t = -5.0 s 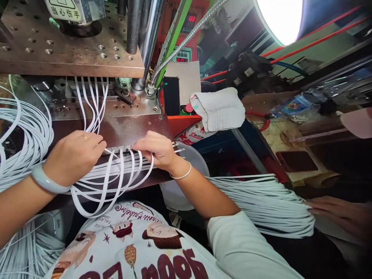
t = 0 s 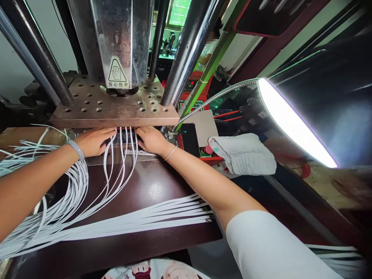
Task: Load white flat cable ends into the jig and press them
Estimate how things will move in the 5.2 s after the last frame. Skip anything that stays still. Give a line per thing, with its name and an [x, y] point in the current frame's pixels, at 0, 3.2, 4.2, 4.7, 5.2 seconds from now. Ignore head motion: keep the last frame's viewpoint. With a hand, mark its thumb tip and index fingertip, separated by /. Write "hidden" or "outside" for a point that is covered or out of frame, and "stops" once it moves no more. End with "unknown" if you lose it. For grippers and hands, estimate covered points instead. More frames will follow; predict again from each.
slotted metal jig bar: [139, 153] [139, 153] [139, 153] [150, 178] [146, 205]
small bunch of white flat cables: [115, 177] [137, 184] stops
small bunch of white flat cables: [134, 217] [140, 235] [137, 223] [107, 183] [104, 174]
left hand: [107, 142]/[116, 131] outside [155, 214]/[154, 198] [151, 165]/[149, 162] [145, 156]/[144, 152]
right hand: [138, 140]/[135, 133] [194, 210]/[198, 190] [175, 202]/[170, 199] [159, 176]/[154, 171] [149, 176]/[146, 164]

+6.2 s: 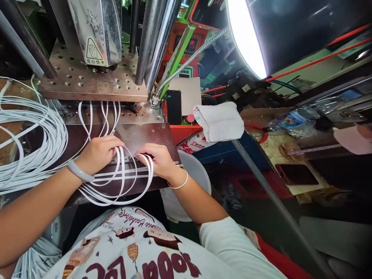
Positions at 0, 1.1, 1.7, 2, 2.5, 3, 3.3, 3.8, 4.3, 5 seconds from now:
slotted metal jig bar: [127, 157] [127, 157] [130, 156] [127, 155] [121, 154] [121, 155] [116, 158] [115, 157] [110, 158] [110, 159]
small bunch of white flat cables: [121, 184] [124, 189] [125, 191] [123, 193] [123, 191] [112, 199] [99, 207] [92, 209] [103, 206] [110, 199]
left hand: [114, 145]/[124, 147] [120, 153]/[126, 157] [124, 159]/[129, 160] [116, 155]/[123, 153] [108, 145]/[116, 145] [79, 133]/[88, 132] [71, 129]/[78, 128] [71, 135]/[81, 136] [66, 146]/[61, 128] [93, 151]/[96, 144]
right hand: [135, 155]/[135, 159] [134, 157]/[132, 162] [140, 149]/[138, 153] [140, 150]/[135, 155] [141, 152]/[135, 156] [126, 133]/[123, 136] [120, 153]/[118, 161] [122, 156]/[121, 163] [112, 155]/[111, 161] [144, 144]/[141, 146]

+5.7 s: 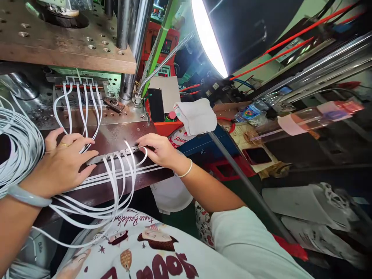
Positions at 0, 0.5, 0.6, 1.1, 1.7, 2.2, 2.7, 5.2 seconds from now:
slotted metal jig bar: [78, 86] [78, 86] [78, 86] [78, 86] [78, 86] [78, 86] [97, 107] [119, 122]
small bunch of white flat cables: [80, 116] [80, 116] [80, 116] [80, 116] [80, 116] [80, 116] [97, 136] hidden
small bunch of white flat cables: [113, 198] [113, 197] [113, 198] [113, 199] [112, 194] [119, 195] [119, 195] [87, 152]
left hand: [92, 161]/[94, 155] [86, 155]/[89, 151] [86, 155]/[89, 150] [84, 153]/[88, 150] [79, 150]/[84, 146] [51, 118]/[58, 103] [73, 105]/[70, 105] unknown
right hand: [142, 147]/[139, 150] [133, 151]/[127, 153] [132, 152]/[126, 153] [149, 152]/[138, 150] [136, 146]/[133, 148] [130, 123]/[124, 119] [106, 94]/[109, 101] [100, 98]/[90, 93]

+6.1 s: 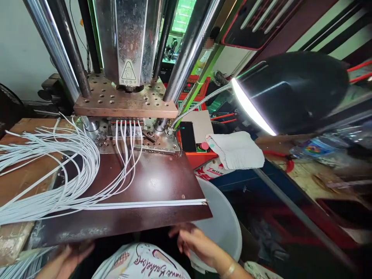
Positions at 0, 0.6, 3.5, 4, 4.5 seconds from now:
left hand: [75, 248]/[81, 228] [84, 213]/[83, 203] unknown
right hand: [180, 238]/[175, 238] [181, 213]/[176, 214] [150, 207]/[152, 200] [148, 249]/[149, 230] unknown

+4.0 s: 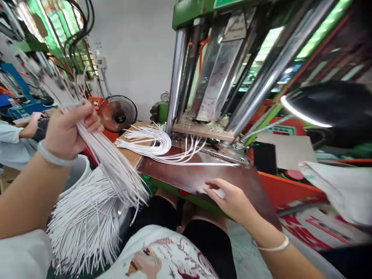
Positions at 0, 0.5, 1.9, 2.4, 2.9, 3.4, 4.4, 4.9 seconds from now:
thick bundle of white cables: [102, 147] [183, 127] [157, 157] [164, 155] [182, 159] [188, 162] stops
left hand: [97, 104]/[85, 115] [209, 30]/[226, 42] [128, 120]/[131, 124] [126, 135]/[121, 138] [188, 174]/[193, 158] [209, 179]/[208, 161] [209, 180]/[211, 164] [209, 176]/[211, 167]
right hand: [204, 186]/[204, 184] [157, 143]/[177, 119] [245, 216]/[239, 210] [228, 177]/[224, 176] [265, 164]/[258, 158] [245, 157]/[242, 159] [240, 165]/[234, 165] [238, 164]/[233, 166]

